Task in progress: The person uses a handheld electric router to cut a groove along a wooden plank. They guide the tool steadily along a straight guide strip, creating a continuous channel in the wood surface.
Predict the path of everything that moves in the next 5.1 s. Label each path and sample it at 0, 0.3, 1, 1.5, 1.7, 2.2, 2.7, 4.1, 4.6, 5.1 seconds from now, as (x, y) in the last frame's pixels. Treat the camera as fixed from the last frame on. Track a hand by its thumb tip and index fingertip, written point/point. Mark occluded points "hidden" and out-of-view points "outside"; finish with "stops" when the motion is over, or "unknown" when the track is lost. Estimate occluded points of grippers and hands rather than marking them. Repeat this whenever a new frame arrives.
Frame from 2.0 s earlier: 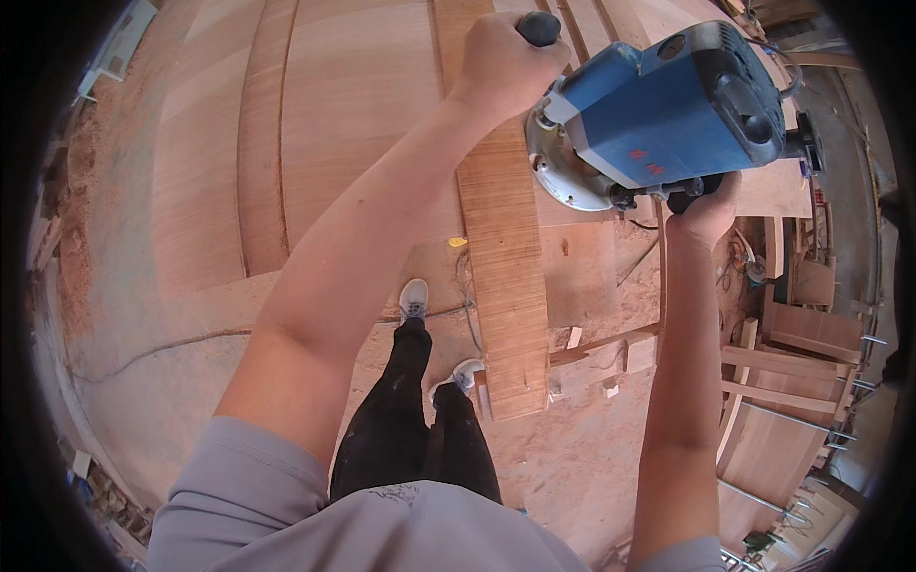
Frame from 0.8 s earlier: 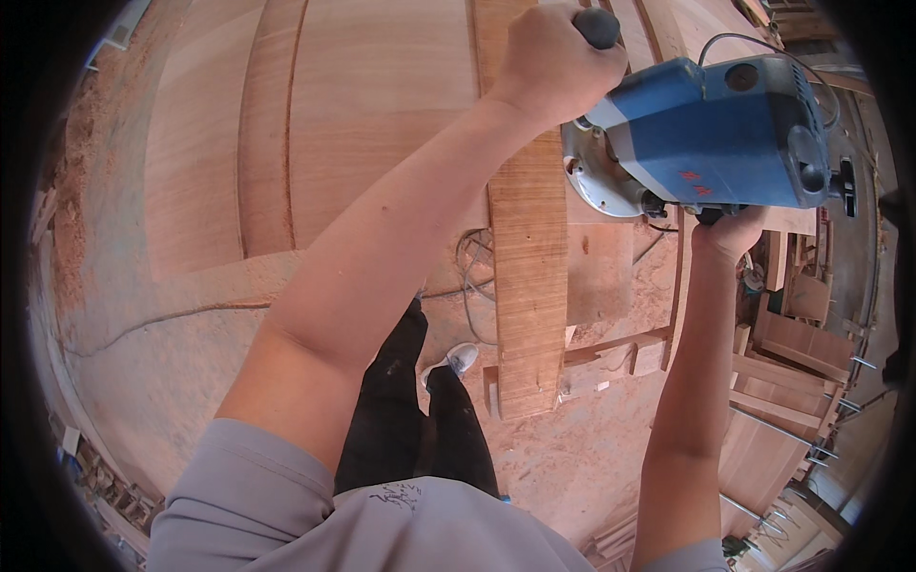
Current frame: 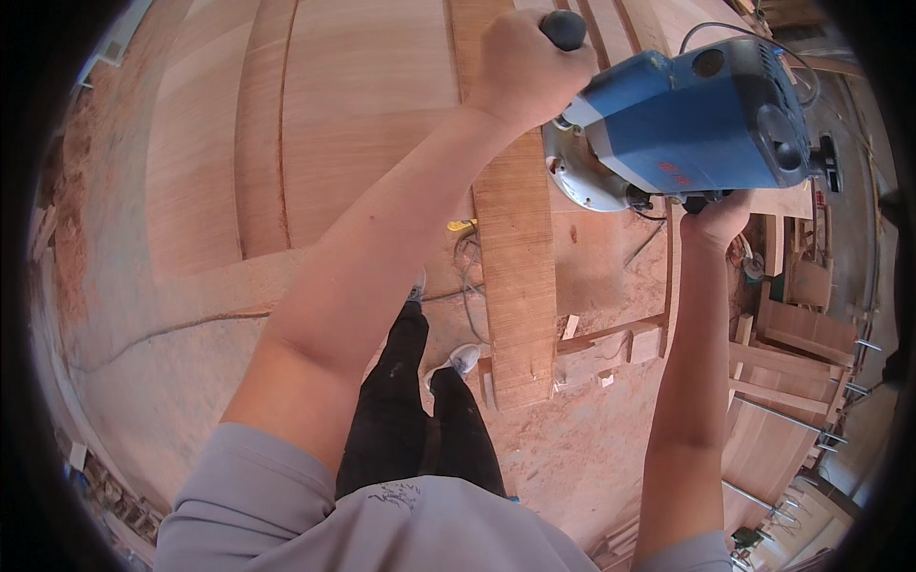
blue electric router: (677, 122) (679, 125) (679, 131) (683, 142) (685, 146) (688, 150) (691, 154) stops
left hand: (582, 45)/(577, 59) (588, 50)/(580, 67) (587, 63)/(572, 76) (589, 75)/(576, 80) (591, 78)/(577, 81) (595, 86)/(577, 82) (602, 78)/(581, 77) (590, 86)/(575, 94) (592, 88)/(579, 95) (604, 100)/(585, 93)
right hand: (745, 159)/(726, 147) (748, 165)/(729, 150) (746, 170)/(727, 153) (746, 180)/(730, 163) (747, 183)/(732, 166) (748, 186)/(736, 167) (755, 191)/(738, 169) (748, 186)/(735, 166) stops

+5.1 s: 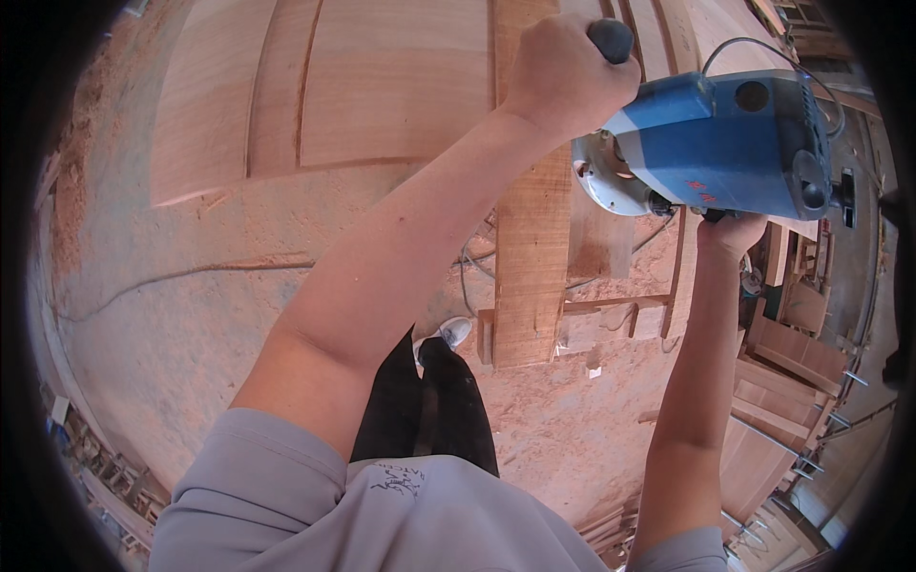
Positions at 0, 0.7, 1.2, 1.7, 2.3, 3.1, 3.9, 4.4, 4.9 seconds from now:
blue electric router: (713, 140) (714, 142) (714, 144) (714, 144) (715, 135) (717, 140) (717, 146) (702, 153) (673, 164)
left hand: (632, 65)/(614, 58) (630, 73)/(608, 65) (630, 73)/(611, 62) (629, 74)/(611, 64) (634, 62)/(614, 55) (634, 64)/(611, 49) (632, 72)/(608, 61) (624, 75)/(596, 80) (594, 79)/(577, 83)
right hand: (760, 181)/(750, 164) (764, 183)/(750, 162) (760, 181)/(748, 160) (763, 181)/(749, 160) (762, 179)/(751, 160) (761, 181)/(750, 160) (770, 186)/(754, 162) (760, 190)/(746, 167) (721, 193)/(709, 172)

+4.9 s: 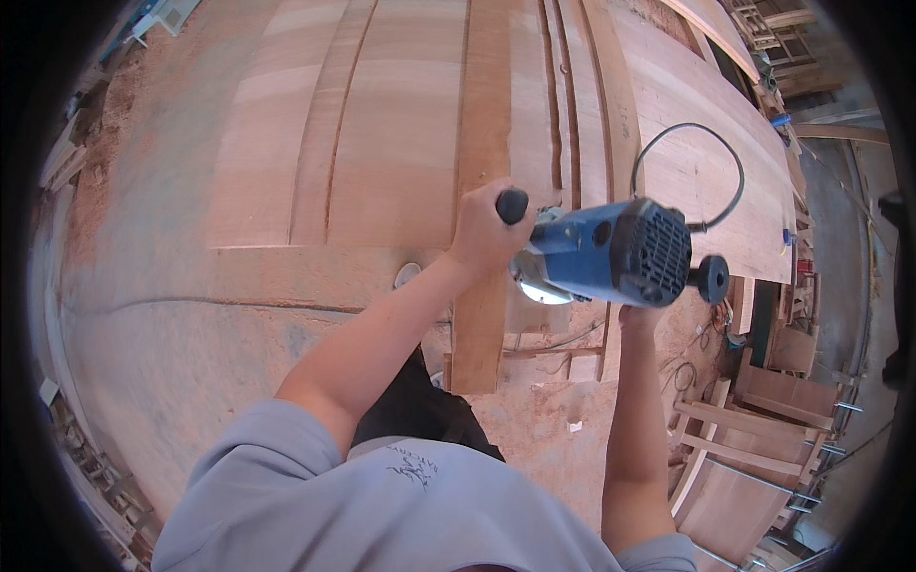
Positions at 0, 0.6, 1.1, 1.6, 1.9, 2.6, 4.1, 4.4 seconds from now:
blue electric router: (603, 253) (595, 277) (602, 275) (612, 256) (618, 236) (619, 188) (605, 103) (600, 86)
left hand: (528, 204)/(516, 207) (519, 214)/(512, 219) (518, 205)/(513, 210) (521, 183)/(516, 187) (525, 166)/(520, 169) (530, 125)/(521, 129) (525, 63)/(514, 67) (522, 50)/(511, 55)
right hand: (659, 268)/(651, 251) (653, 294)/(634, 282) (650, 302)/(633, 279) (658, 284)/(641, 262) (665, 266)/(650, 245) (667, 205)/(656, 186) (659, 128)/(658, 121) (664, 111)/(648, 103)

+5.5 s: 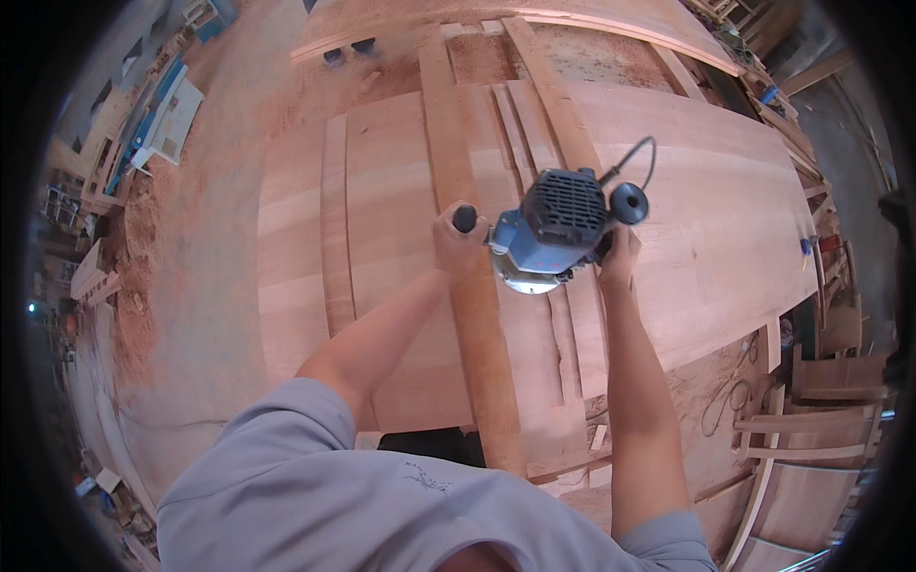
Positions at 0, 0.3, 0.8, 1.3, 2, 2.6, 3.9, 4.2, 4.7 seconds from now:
blue electric router: (551, 229) (572, 260) (577, 241) (570, 193) (560, 160) (547, 131) (526, 114) stops
left hand: (481, 219)/(472, 227) (492, 237)/(486, 239) (484, 218)/(480, 219) (478, 176)/(472, 177) (475, 151)/(469, 152) (469, 126)/(462, 133) (465, 110)/(463, 118) stops
right hand: (617, 222)/(602, 230) (635, 262)/(624, 250) (637, 249)/(624, 235) (628, 200)/(617, 185) (626, 163)/(622, 153) (611, 130)/(600, 127) (582, 103)/(578, 117) stops

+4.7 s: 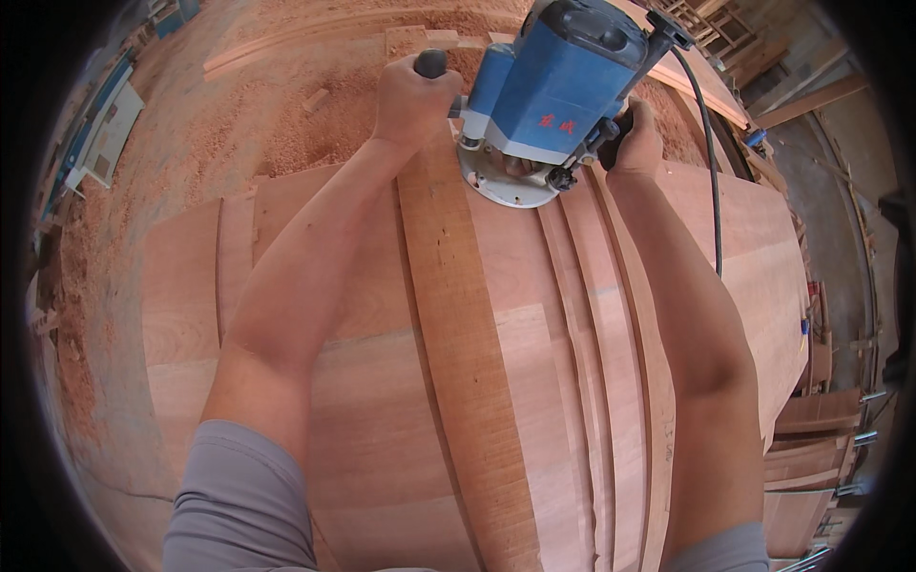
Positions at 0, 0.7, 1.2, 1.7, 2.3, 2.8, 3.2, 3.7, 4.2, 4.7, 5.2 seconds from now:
right hand: (637, 96)/(613, 114) (628, 96)/(617, 117) (629, 89)/(610, 110) stops

